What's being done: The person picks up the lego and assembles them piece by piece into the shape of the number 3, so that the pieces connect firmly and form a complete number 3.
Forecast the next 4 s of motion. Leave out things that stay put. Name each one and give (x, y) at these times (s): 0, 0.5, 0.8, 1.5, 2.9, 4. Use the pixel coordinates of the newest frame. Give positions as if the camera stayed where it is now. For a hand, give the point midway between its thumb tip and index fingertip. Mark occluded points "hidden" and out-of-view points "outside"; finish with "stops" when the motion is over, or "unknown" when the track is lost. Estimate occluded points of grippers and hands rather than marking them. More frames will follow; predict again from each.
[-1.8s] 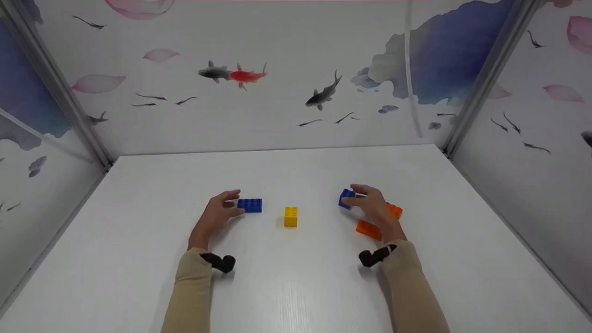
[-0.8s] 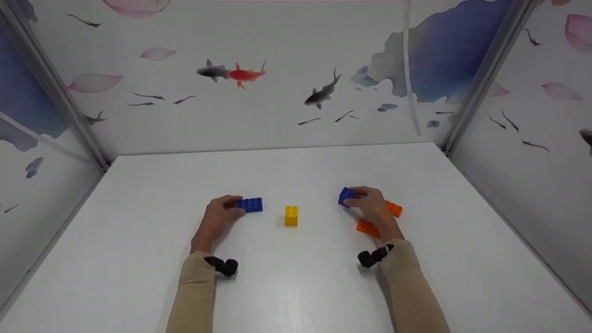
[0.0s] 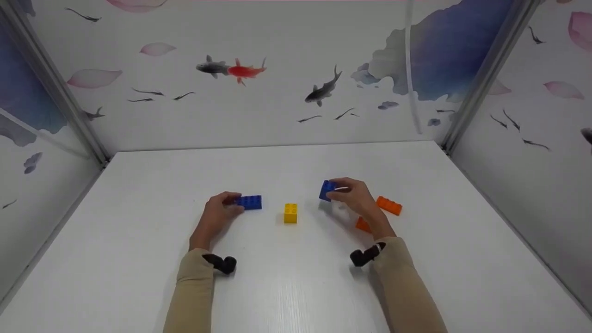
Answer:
small blue square brick: (327, 191) (317, 175) (304, 169) (270, 170) (254, 192) (254, 194)
right hand: (332, 188) (322, 172) (309, 168) (277, 168) (260, 190) (260, 192)

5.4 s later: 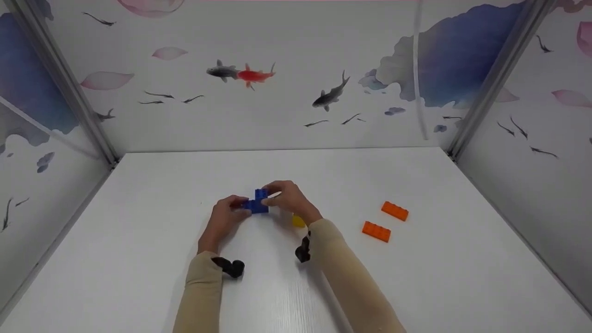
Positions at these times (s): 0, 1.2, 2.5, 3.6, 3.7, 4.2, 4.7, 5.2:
right hand: (267, 196) (266, 196) (288, 184) (361, 198) (363, 202) (379, 216) (387, 231) (387, 238)

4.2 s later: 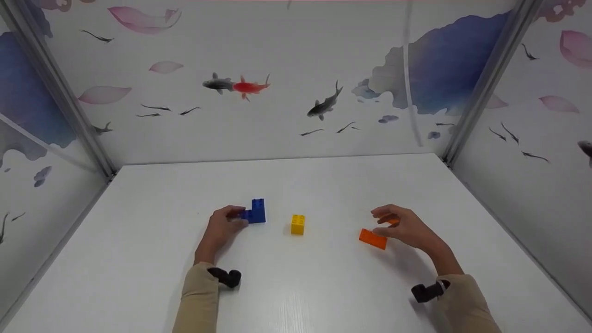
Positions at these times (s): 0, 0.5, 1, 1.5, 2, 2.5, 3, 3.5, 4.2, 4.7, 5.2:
long orange brick: (373, 239) (373, 239) (372, 238) (367, 235) (362, 229) (348, 219) (326, 208) (304, 201) (288, 187) (274, 189) (267, 190)
left hand: (251, 216) (251, 216) (251, 216) (251, 216) (251, 216) (251, 216) (251, 216) (252, 216) (259, 210) stops
right hand: (375, 223) (384, 238) (384, 245) (378, 240) (374, 234) (359, 223) (337, 213) (316, 205) (300, 192) (288, 192) (280, 193)

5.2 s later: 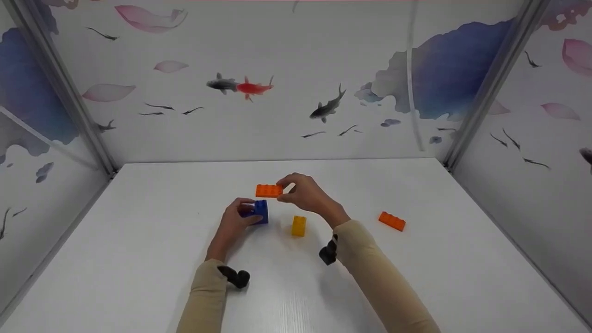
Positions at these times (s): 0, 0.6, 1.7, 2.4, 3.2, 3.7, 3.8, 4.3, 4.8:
long orange brick: (269, 191) (261, 197) (253, 203) stops
right hand: (282, 194) (274, 197) (266, 204) stops

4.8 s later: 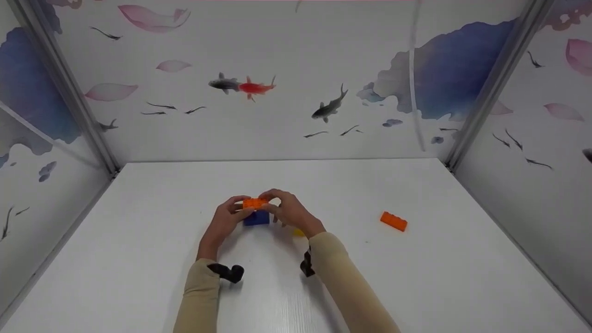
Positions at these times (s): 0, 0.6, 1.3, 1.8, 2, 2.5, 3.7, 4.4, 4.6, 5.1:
yellow square brick: (299, 232) (299, 232) (299, 232) (299, 232) (299, 232) (299, 232) (302, 225) (300, 224) (298, 225) (291, 207)
right hand: (265, 204) (265, 203) (269, 195) (288, 191) (293, 196) (295, 209) (306, 224) (304, 223) (302, 222) (295, 204)

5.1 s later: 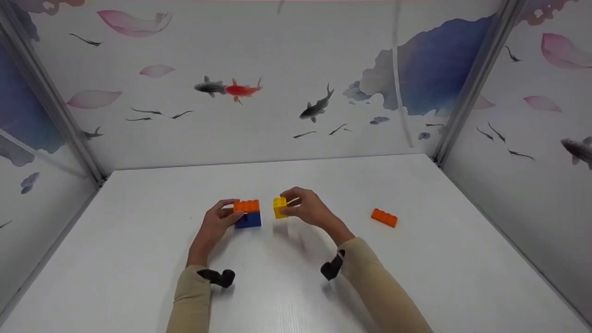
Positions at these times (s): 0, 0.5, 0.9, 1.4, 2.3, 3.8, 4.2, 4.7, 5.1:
yellow square brick: (280, 207) (271, 198) (263, 193) (255, 195) (251, 197) stops
right hand: (285, 205) (276, 196) (268, 190) (261, 191) (257, 195) stops

